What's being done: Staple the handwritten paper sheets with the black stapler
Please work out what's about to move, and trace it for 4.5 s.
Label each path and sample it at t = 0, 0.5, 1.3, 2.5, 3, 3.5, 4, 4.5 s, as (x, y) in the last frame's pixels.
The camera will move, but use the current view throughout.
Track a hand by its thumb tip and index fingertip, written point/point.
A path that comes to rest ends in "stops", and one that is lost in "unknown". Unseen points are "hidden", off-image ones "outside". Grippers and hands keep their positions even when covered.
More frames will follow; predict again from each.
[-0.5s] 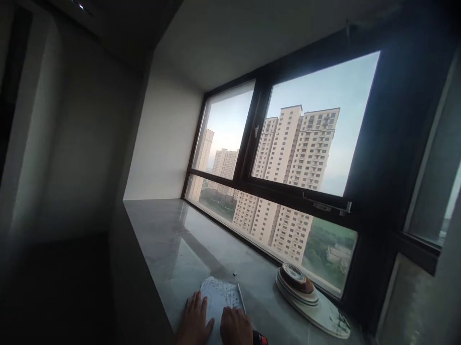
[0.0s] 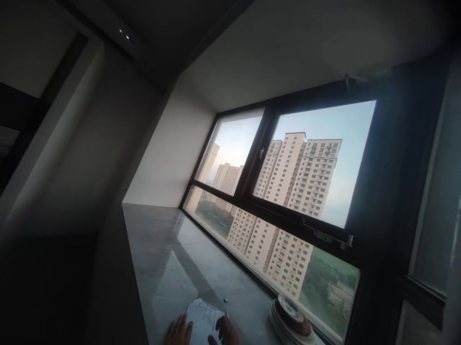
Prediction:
black stapler: outside (254, 330) outside (213, 329) (217, 339) (215, 336) (213, 334) (215, 341)
handwritten paper sheets: (203, 324) (214, 329) outside stops
left hand: outside/(194, 324) outside/(207, 332) (204, 314)/(209, 315) unknown

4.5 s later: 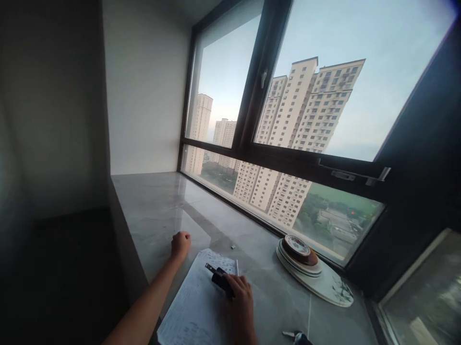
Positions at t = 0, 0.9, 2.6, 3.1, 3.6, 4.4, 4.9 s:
black stapler: (222, 281) (241, 274) (221, 293) (220, 294) (219, 294) (247, 315) (232, 293)
handwritten paper sheets: (200, 305) (200, 305) (200, 305) (200, 305) (200, 305) (205, 311) (208, 311)
small strip of staples: (233, 246) (219, 235) hidden hidden hidden hidden hidden
left hand: (188, 236)/(191, 235) (222, 238)/(222, 239) (202, 300)/(206, 294) outside/(207, 303) (201, 298)/(203, 283) (211, 293)/(211, 274) (237, 322)/(233, 281)
right hand: (233, 293)/(222, 273) (241, 279)/(244, 269) (229, 296)/(226, 282) unknown

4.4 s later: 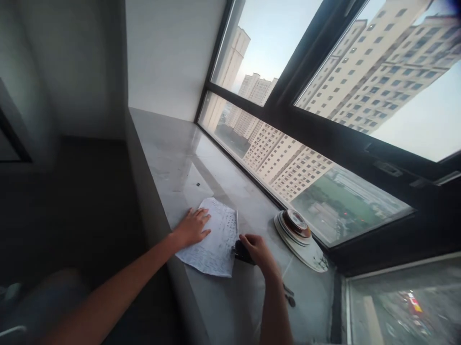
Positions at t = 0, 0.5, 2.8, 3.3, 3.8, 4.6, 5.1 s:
black stapler: (243, 252) (232, 235) (227, 231) (223, 232) (220, 228) (217, 222) (224, 222)
handwritten paper sheets: (212, 239) (214, 240) (217, 253) stops
left hand: (216, 230)/(218, 217) (233, 254)/(236, 228) (221, 211)/(223, 212) (215, 210)/(218, 211) (212, 206)/(216, 211) (214, 207)/(216, 206) (219, 210)/(221, 207)
right hand: (244, 234)/(246, 249) (239, 222)/(237, 230) (243, 225)/(233, 227) (235, 226)/(226, 225) (229, 226)/(222, 222) (218, 228)/(220, 217) (230, 231)/(219, 218)

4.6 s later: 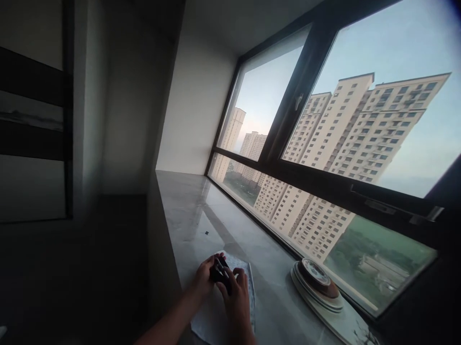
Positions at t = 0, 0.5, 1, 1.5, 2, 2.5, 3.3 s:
black stapler: (221, 275) (227, 275) (234, 275) (229, 276) (230, 276) (227, 275) (239, 279)
small dark strip of staples: (207, 233) (207, 233) (207, 233) hidden hidden hidden (222, 252)
left hand: (217, 258)/(220, 257) (221, 260)/(224, 257) (208, 242)/(209, 245) (218, 238)/(222, 237) (234, 242)/(239, 239) (210, 239)/(214, 241) (223, 252)/(227, 253)
right hand: (222, 282)/(223, 269) (235, 287)/(223, 270) (231, 285)/(232, 269) (226, 288)/(228, 272) (226, 286)/(230, 271) (226, 278)/(227, 268) (245, 279)/(243, 275)

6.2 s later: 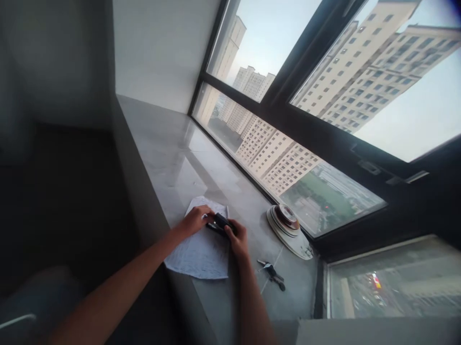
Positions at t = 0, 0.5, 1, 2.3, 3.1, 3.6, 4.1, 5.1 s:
black stapler: (222, 225) (224, 225) (218, 227) (222, 235) (253, 228) (255, 230) (237, 228) (235, 228)
handwritten paper sheets: (202, 244) (202, 244) (202, 244) (202, 244) (211, 228) (203, 242) (201, 236) (206, 232)
left hand: (213, 218)/(216, 217) (210, 222)/(214, 221) (212, 223)/(211, 221) (216, 236)/(222, 223) (202, 230)/(203, 212) (196, 235)/(210, 224) (208, 239)/(215, 232) (207, 247)/(228, 239)
right hand: (226, 225)/(224, 221) (226, 227)/(226, 221) (225, 228)/(225, 221) (233, 229)/(231, 224) (250, 225)/(249, 222) (254, 227)/(258, 225) (237, 227)/(235, 220) (223, 216)/(220, 220)

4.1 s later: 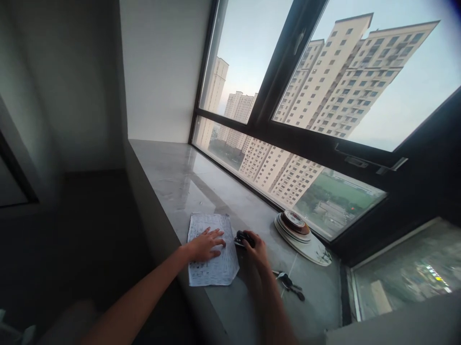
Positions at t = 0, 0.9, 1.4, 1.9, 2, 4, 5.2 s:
black stapler: (245, 241) (244, 241) (246, 243) (250, 234) (254, 231) (220, 230) (231, 232)
handwritten paper sheets: (211, 251) (215, 247) (209, 240) (214, 247) stops
left hand: (219, 255)/(225, 247) (220, 264)/(237, 252) (221, 257)/(234, 242) stops
right hand: (244, 239)/(243, 233) (231, 231)/(229, 235) (227, 230)/(225, 232) (251, 237)/(254, 233) (253, 234)/(256, 232) (224, 238)/(214, 234) (233, 236)/(231, 228)

